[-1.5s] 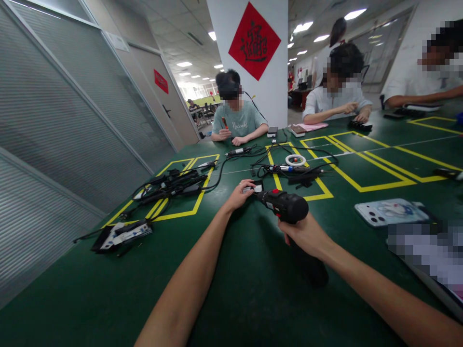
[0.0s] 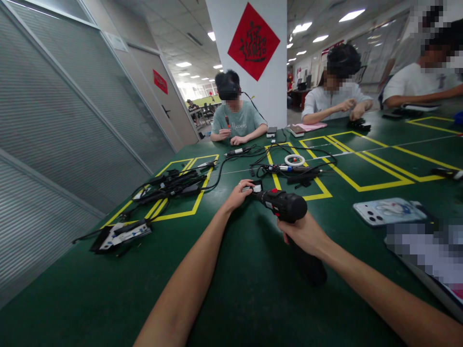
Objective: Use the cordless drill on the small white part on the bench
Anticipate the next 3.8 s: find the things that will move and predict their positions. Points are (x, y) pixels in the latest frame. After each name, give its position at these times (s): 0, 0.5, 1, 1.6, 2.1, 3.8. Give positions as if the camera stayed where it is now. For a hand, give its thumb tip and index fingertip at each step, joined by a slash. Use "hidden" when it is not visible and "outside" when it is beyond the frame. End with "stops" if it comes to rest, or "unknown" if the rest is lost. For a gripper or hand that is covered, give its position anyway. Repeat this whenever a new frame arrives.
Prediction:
black and red cordless drill: (290, 215) (290, 215) (290, 215) (283, 225) (253, 232) (257, 239)
right hand: (280, 225)/(277, 223) (280, 225)/(277, 223) (280, 225)/(277, 222) (279, 232)/(277, 206) (245, 251)/(255, 213) (266, 180)/(263, 183)

